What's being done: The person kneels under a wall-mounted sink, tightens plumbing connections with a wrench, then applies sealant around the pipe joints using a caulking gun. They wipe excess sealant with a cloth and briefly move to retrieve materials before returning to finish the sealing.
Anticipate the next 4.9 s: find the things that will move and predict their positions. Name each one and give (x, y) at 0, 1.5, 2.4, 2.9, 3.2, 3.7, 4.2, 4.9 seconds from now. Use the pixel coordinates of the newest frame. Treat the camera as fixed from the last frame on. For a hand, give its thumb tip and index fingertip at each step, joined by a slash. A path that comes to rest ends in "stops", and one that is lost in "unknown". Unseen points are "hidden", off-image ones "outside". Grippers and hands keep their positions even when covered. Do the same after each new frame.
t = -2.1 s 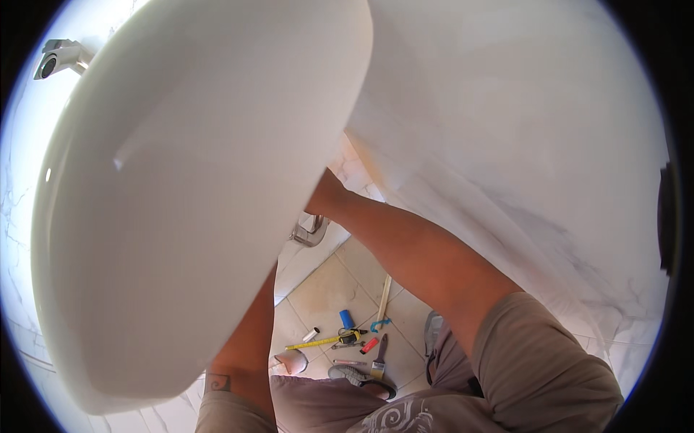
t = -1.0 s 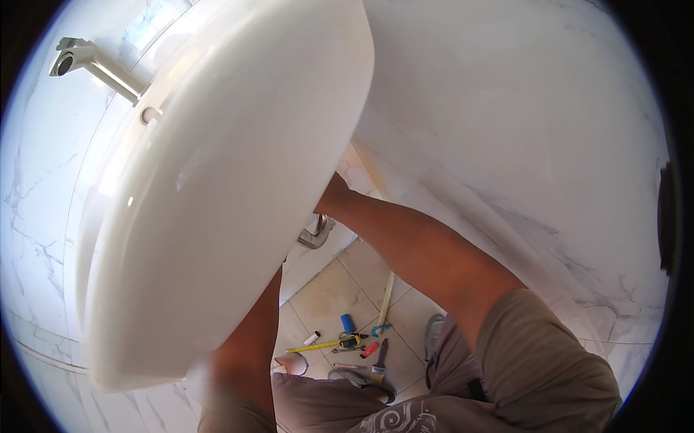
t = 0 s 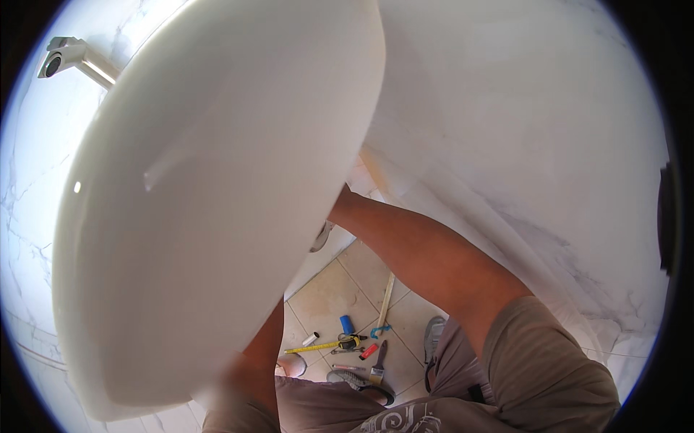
left hand: (295, 200)/(283, 175) (288, 196)/(287, 179) (258, 371)/(244, 352) (263, 368)/(250, 350) (315, 349)/(310, 337) (309, 344)/(308, 340) (334, 348)/(324, 344) (317, 357)/(318, 353)
right hand: (297, 193)/(292, 174) (301, 194)/(292, 171) (385, 250)/(386, 246) (384, 296)/(382, 294) (366, 347)/(363, 344) (371, 356)/(364, 350) (374, 349)/(367, 346) (367, 357)/(362, 353)

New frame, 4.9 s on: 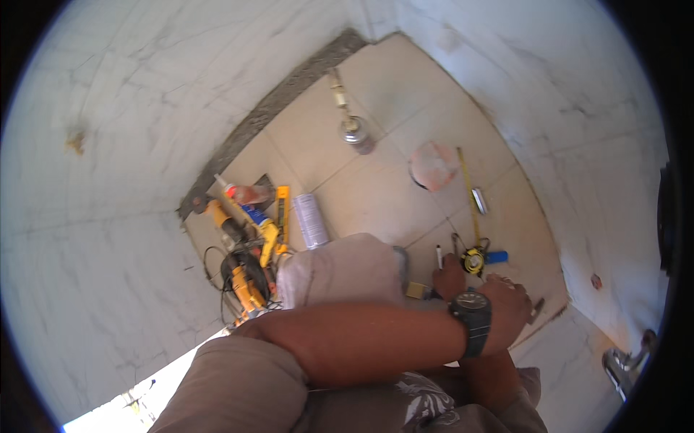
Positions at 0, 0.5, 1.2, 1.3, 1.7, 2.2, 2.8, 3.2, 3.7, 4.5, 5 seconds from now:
metal ring wrench: (457, 249) (457, 246) (447, 273) (466, 288) (536, 347) (578, 425) hidden hidden hidden hidden hidden
left hand: (507, 317)/(507, 309) (489, 352)/(514, 319) (484, 345)/(502, 317) (491, 339)/(503, 314) (518, 355)/(524, 334) (570, 405)/(560, 402) unknown
right hand: (439, 271)/(445, 264) (449, 257)/(455, 249) (445, 284)/(453, 277) (454, 288)/(462, 281) (533, 340)/(537, 336) (577, 425)/(578, 418) (624, 374)/(624, 366) (633, 358)/(636, 350) unknown

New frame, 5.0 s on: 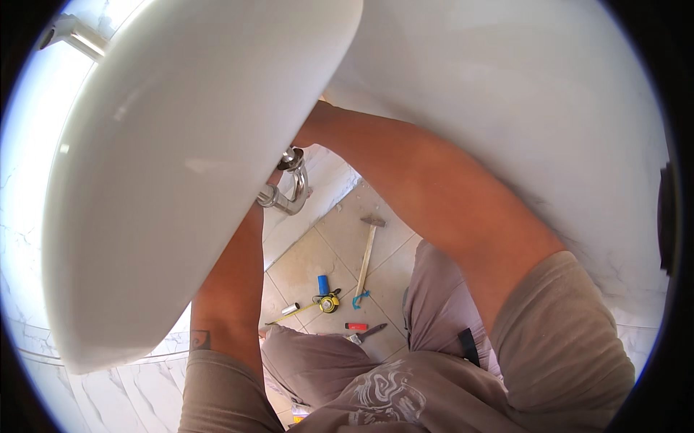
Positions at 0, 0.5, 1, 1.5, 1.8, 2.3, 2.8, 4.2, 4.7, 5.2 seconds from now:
right hand: (284, 133)/(278, 128) (280, 138)/(270, 134) (285, 140)/(278, 134) (295, 142)/(293, 137) (290, 145)/(286, 137) (292, 141)/(290, 137) (278, 140)/(275, 136) (291, 140)/(292, 135) (288, 137)/(287, 134) (274, 136)/(281, 135)

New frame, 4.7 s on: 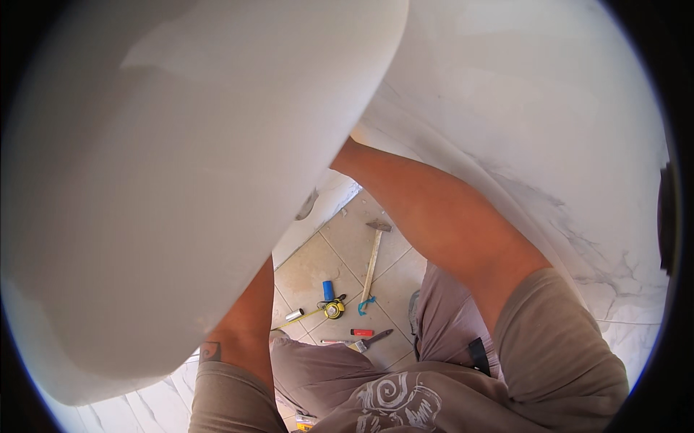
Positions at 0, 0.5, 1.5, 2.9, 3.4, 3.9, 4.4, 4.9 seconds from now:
metal ring wrench: hidden hidden hidden (296, 143) (297, 141) (323, 151) (335, 162) (334, 162)
left hand: (266, 135)/(285, 127) (267, 134)/(285, 126) (267, 141)/(281, 132) (280, 179)/(274, 153) (279, 178)/(275, 153) (283, 179)/(270, 143) (277, 163)/(267, 143) (272, 151)/(265, 137)
right hand: (295, 141)/(294, 137) (281, 140)/(288, 138) (268, 142)/(269, 137) (299, 142)/(297, 143) (302, 142)/(302, 144) (325, 153)/(322, 152) (335, 163)/(332, 162) (335, 163)/(332, 161)

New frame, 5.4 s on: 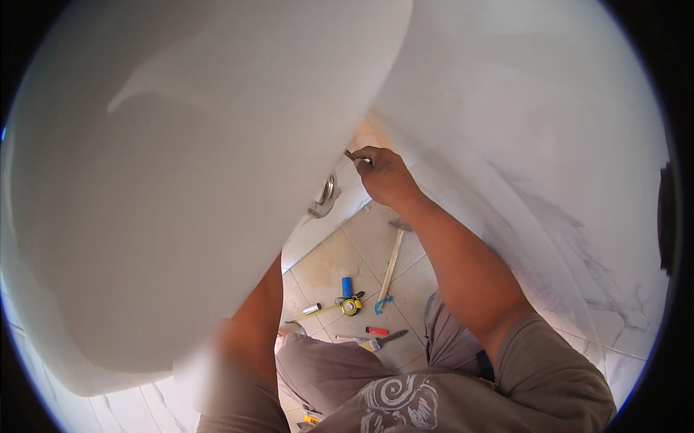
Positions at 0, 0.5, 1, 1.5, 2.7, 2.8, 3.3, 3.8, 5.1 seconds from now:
metal ring wrench: (360, 159) hidden hidden hidden (356, 173) (354, 171) (354, 165) (356, 162) (427, 279)
left hand: (294, 151)/(290, 134) (299, 178)/(292, 147) (291, 174)/(292, 142) (286, 167)/(295, 139) (294, 170)/(294, 142) (294, 170)/(294, 141) (298, 172)/(295, 143) (299, 173)/(294, 143) (324, 294)/(324, 295)
right hand: (359, 162)/(357, 157) (364, 165)/(364, 159) (356, 173)/(355, 165) (356, 172)/(355, 164) (357, 177)/(355, 175) (356, 177)/(354, 174) (353, 172)/(352, 170) (354, 168)/(354, 164) (426, 283)/(429, 281)

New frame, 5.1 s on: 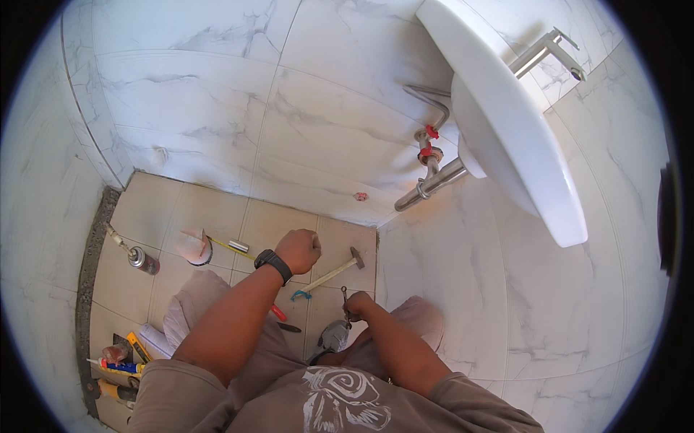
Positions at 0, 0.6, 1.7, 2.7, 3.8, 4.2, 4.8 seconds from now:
metal ring wrench: (346, 306) (324, 305) stops
yellow caulking gun with sealant tube: (129, 368) (129, 368) (129, 368) (129, 368) (133, 367) (128, 371) (114, 381)
left hand: (320, 251)/(314, 251) (329, 236)/(329, 231) (323, 246)/(316, 240) (396, 277)/(396, 262) (159, 381)/(155, 385) (140, 365)/(138, 364) (118, 370)/(115, 384)
right hand: (342, 308)/(344, 309) (353, 279)/(359, 273) (515, 267)/(554, 249) (394, 217)/(389, 202) (384, 269)/(384, 262) (389, 285)/(391, 279) (368, 283)/(369, 277)

